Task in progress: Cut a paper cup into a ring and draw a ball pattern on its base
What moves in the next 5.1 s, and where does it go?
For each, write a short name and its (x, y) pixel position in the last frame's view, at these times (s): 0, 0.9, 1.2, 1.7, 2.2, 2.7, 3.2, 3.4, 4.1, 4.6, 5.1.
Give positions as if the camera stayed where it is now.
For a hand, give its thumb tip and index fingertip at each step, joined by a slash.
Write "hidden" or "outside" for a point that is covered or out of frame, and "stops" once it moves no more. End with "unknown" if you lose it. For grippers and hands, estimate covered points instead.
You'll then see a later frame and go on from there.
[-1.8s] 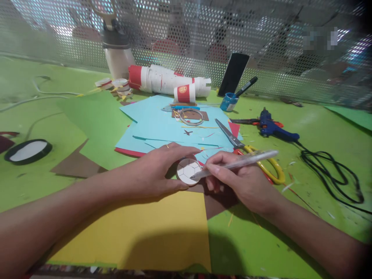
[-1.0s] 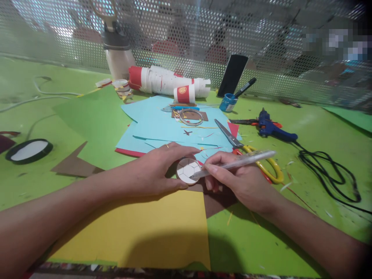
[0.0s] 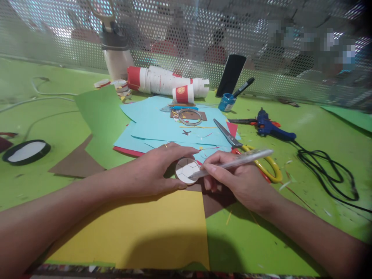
right hand: (203, 166)/(204, 173) (202, 166)/(206, 174) (202, 168)/(206, 176) (202, 166)/(206, 174) (203, 168)/(206, 178) (206, 165)/(208, 174) (205, 167)/(208, 175) (204, 168)/(206, 176) (205, 169)/(207, 176) (204, 172)/(205, 180) (203, 173)/(204, 180)

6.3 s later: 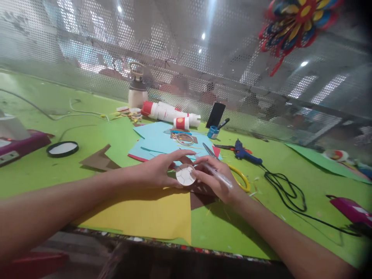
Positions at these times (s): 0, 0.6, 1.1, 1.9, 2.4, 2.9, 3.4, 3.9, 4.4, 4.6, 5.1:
white paper cup base with ball pattern: (186, 175) (185, 172) (184, 176) (182, 168) (180, 166) (176, 156) (175, 160) (173, 159) (174, 160) (172, 157) (171, 149)
translucent white pen: (218, 175) (218, 171) (225, 158) (212, 166) (214, 166) (213, 166) (225, 154) (217, 166) (217, 165) (214, 172) (210, 175)
left hand: (188, 187)/(196, 154) (186, 183)/(191, 165) (183, 188)/(189, 169) (183, 179)/(185, 163) (180, 174)/(183, 162) (179, 164)/(178, 152) (179, 167)/(177, 155) (178, 166)/(176, 150) (178, 167)/(176, 155) (178, 164)/(172, 154) (177, 156)/(171, 144)
right hand: (193, 172)/(194, 167) (195, 167)/(196, 161) (211, 150)/(206, 146) (207, 161)/(203, 152) (207, 160)/(204, 152) (206, 162)/(203, 153) (213, 151)/(208, 150) (204, 162)/(204, 158) (205, 163)/(204, 159) (204, 180)/(203, 166) (212, 172)/(203, 169)

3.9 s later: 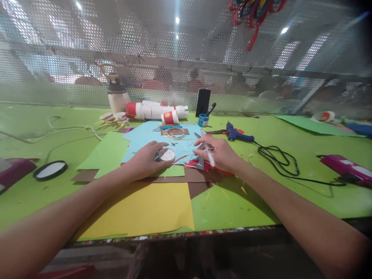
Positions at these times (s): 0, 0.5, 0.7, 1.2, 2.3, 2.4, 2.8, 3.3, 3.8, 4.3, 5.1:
white paper cup base with ball pattern: (167, 156) (167, 156) (165, 153) (163, 146) (168, 154) (167, 153) (153, 134) (152, 133) (162, 147) (161, 149) (165, 158)
translucent white pen: (209, 153) (209, 152) (208, 159) (204, 163) (205, 165) (203, 167) (203, 167) (204, 167) (211, 166) (214, 152) (213, 165)
left hand: (172, 161)/(168, 146) (172, 162)/(169, 151) (171, 159)/(165, 151) (168, 152)/(161, 142) (174, 160)/(171, 150) (174, 159)/(169, 150) (162, 138)/(154, 132) (161, 135)/(154, 129) (169, 152)/(165, 144) (169, 153)/(164, 147) (170, 162)/(172, 154)
right hand: (195, 152)/(196, 148) (197, 152)/(197, 149) (199, 169)/(196, 155) (206, 160)/(197, 158) (200, 169)/(197, 162) (203, 166)/(199, 165) (204, 165)/(201, 164) (207, 164)/(202, 167) (209, 159)/(203, 163) (208, 154)/(202, 151) (210, 161)/(202, 163)

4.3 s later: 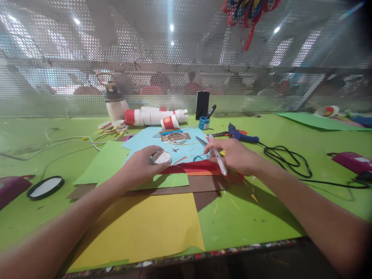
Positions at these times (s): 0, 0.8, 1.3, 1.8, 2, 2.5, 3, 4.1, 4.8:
white paper cup base with ball pattern: (162, 158) (167, 168) (169, 170) (162, 171) stops
translucent white pen: (218, 157) (219, 171) (216, 178) (219, 182) (221, 170) (230, 160) (250, 142) (243, 157) (227, 222)
left hand: (170, 161)/(165, 155) (172, 171)/(174, 162) (174, 170)/(169, 169) (187, 179)/(190, 169) (200, 184)/(203, 181) (209, 200)/(206, 189) (209, 197)/(207, 192) (201, 180)/(205, 168) (189, 170)/(193, 167)
right hand: (212, 159)/(206, 156) (214, 167)/(207, 170) (206, 181)/(206, 180) (209, 182)/(204, 175) (213, 170)/(209, 167) (217, 159)/(213, 155) (230, 143)/(220, 142) (239, 153)/(227, 146) (215, 225)/(206, 218)

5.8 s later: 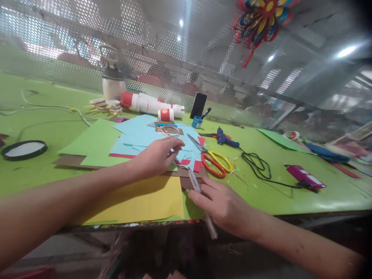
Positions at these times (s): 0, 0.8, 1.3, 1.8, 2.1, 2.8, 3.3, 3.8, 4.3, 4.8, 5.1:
translucent white pen: (202, 202) (201, 198) (220, 178) (207, 173) (207, 174) (228, 153) (226, 151) stops
left hand: (176, 152)/(184, 149) (184, 169)/(182, 177) unknown
right hand: (200, 199)/(190, 199) (198, 195)/(189, 195) (217, 179)/(205, 175) (203, 170)/(195, 169) (201, 173)/(194, 170) (218, 154)/(217, 147) (227, 153)/(217, 149) (209, 163)/(207, 163) (199, 171)/(200, 173) (201, 165)/(198, 167) (202, 160)/(199, 164)

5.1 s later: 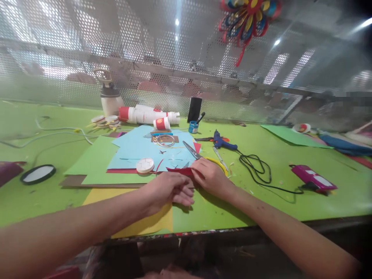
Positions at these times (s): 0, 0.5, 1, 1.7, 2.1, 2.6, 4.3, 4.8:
scissors with red and yellow handles: (198, 157) (198, 157) (198, 157) (198, 157) (198, 157) (198, 157) (205, 160) hidden
left hand: (190, 179)/(195, 186) (190, 168)/(195, 169) (193, 175)/(196, 172) (192, 177)/(196, 174) (194, 177)/(195, 173) (191, 173)/(194, 171) (190, 172)/(198, 176) (190, 172)/(199, 178)
right hand: (194, 170)/(191, 174) (195, 170)/(193, 175) (194, 174)/(192, 177) (198, 170)/(195, 171) (190, 172)/(186, 175) (186, 161)/(188, 168) (210, 169)/(203, 158) unknown

